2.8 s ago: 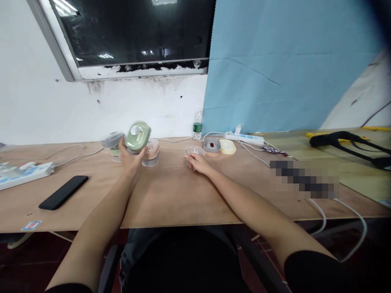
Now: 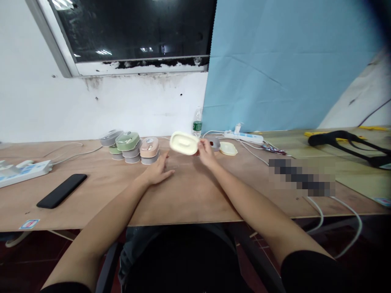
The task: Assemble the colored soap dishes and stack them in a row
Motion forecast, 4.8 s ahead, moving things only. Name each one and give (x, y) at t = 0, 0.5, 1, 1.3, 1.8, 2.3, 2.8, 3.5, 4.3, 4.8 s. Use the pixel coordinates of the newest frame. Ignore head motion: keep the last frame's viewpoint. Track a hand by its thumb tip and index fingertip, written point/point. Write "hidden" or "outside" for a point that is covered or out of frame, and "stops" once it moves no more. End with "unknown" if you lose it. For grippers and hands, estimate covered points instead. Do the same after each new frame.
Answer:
cream soap dish base: (184, 143) (181, 169) (181, 170) (181, 170) (181, 170) (181, 170) (181, 168) (185, 168) (181, 168) (178, 171)
gray slotted soap dish body: (213, 142) (213, 142) (213, 142) (213, 142) (213, 142) (213, 142) (213, 142) (213, 142) (211, 132) (177, 155)
clear plastic lid: (195, 150) (195, 150) (189, 149) (177, 154) (180, 157) (181, 164) (180, 159) (168, 152) stops
left hand: (173, 172)/(169, 150) (172, 172)/(170, 173) (170, 167)/(168, 156) (169, 161)/(167, 156) (171, 164)/(164, 175) (173, 170)/(165, 177) (173, 168)/(165, 170) (173, 170)/(172, 169) (175, 175)/(172, 173) (170, 162)/(164, 149)
right hand: (199, 142)/(197, 142) (189, 160)/(189, 158) (195, 151)/(199, 148) (186, 155)/(185, 151) (187, 156)/(184, 155) (189, 163)/(189, 167) (187, 157)/(185, 155) (192, 151)/(190, 145) (209, 143)/(212, 140) (189, 149)/(186, 155)

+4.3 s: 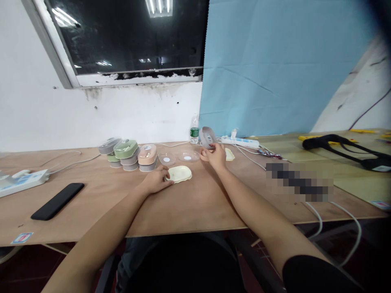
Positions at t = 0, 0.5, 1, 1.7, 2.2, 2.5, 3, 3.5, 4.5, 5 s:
gray slotted soap dish body: (208, 138) (175, 161) (177, 171) (180, 174) (180, 174) (180, 174) (180, 174) (180, 175) (176, 176) (172, 162)
clear plastic lid: (188, 157) (188, 157) (188, 157) (190, 158) (176, 159) (179, 164) (177, 165) (178, 167) (176, 171) (171, 158)
left hand: (174, 182)/(170, 179) (168, 169)/(162, 155) (167, 172)/(162, 176) (167, 174)/(167, 166) (166, 167)/(164, 157) (168, 167)/(166, 167) (169, 171)/(164, 179) (170, 172)/(167, 179) (174, 188)/(175, 165) (168, 175)/(166, 156)
right hand: (206, 149)/(209, 146) (187, 155)/(184, 161) (184, 163)/(186, 168) (193, 162)/(196, 161) (184, 160)/(186, 153) (186, 158)/(187, 151) (179, 164)/(180, 159) (180, 165)/(183, 160) (179, 167)/(177, 157) (186, 157)/(184, 152)

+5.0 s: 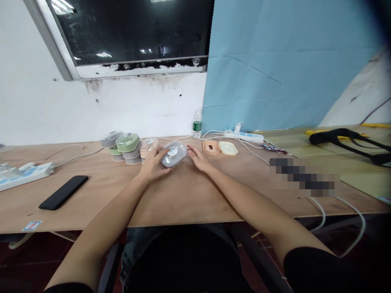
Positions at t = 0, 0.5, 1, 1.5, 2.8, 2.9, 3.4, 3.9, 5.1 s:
gray slotted soap dish body: (174, 155) (152, 145) (162, 147) (171, 153) (182, 157) (183, 157) (182, 160) stops
clear plastic lid: (173, 151) (151, 142) (165, 144) (178, 163) (184, 153) (184, 153) (182, 156) (181, 157) (182, 160)
left hand: (170, 169)/(168, 149) (157, 153)/(143, 139) (157, 154)/(147, 144) (163, 160)/(165, 152) (174, 154)/(172, 154) (173, 154)/(174, 154) (180, 161)/(177, 158) (179, 161)/(177, 158) unknown
right hand: (188, 151)/(186, 146) (182, 160)/(181, 154) (181, 162)/(181, 153) (188, 160)/(186, 148) (190, 148)/(186, 146) (190, 149)/(187, 147) (187, 151)/(186, 147) (185, 153)/(184, 147) (182, 159)/(184, 152)

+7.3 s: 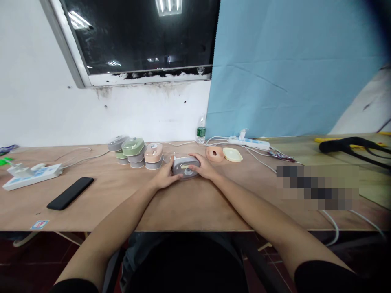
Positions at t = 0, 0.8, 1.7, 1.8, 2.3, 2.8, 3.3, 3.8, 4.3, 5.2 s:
gray slotted soap dish body: (185, 167) (186, 167) (155, 147) (154, 149) (152, 146) stops
clear plastic lid: (186, 167) (187, 163) (155, 144) (154, 146) (152, 143) stops
cream soap dish base: (233, 154) (233, 154) (233, 154) (233, 154) (233, 154) (221, 150) (210, 147) (190, 175) (187, 174) hidden
peach slotted soap dish body: (214, 153) (214, 153) (214, 153) (214, 153) (214, 153) (214, 153) (214, 153) (209, 154) (198, 154) (188, 170)
left hand: (181, 176)/(174, 155) (184, 181)/(180, 154) (161, 156)/(151, 141) (160, 156)/(149, 141) (156, 153)/(146, 142) (167, 159)/(164, 149) (180, 171)/(181, 161) (181, 179)/(183, 175) (178, 173)/(176, 160) (179, 169)/(178, 168)
right hand: (189, 166)/(188, 155) (191, 155)/(188, 155) (193, 160)/(193, 156) (192, 161)/(192, 157) (212, 150)/(212, 147) unknown

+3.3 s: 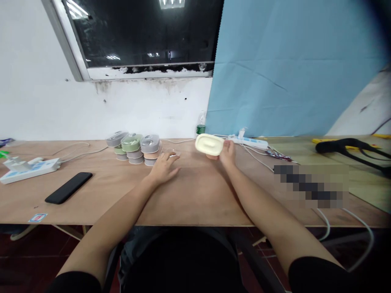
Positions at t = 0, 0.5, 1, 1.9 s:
cream soap dish base: (210, 145) (189, 172) (187, 170) hidden
peach slotted soap dish body: (212, 156) (209, 151) (198, 151) (188, 166)
left hand: (180, 168)/(181, 158) (180, 176)/(182, 172) (177, 170)/(176, 157) (178, 166)/(177, 165)
right hand: (225, 141)/(221, 144) (201, 155)/(203, 153) (207, 146)/(206, 150) (192, 161)/(195, 166)

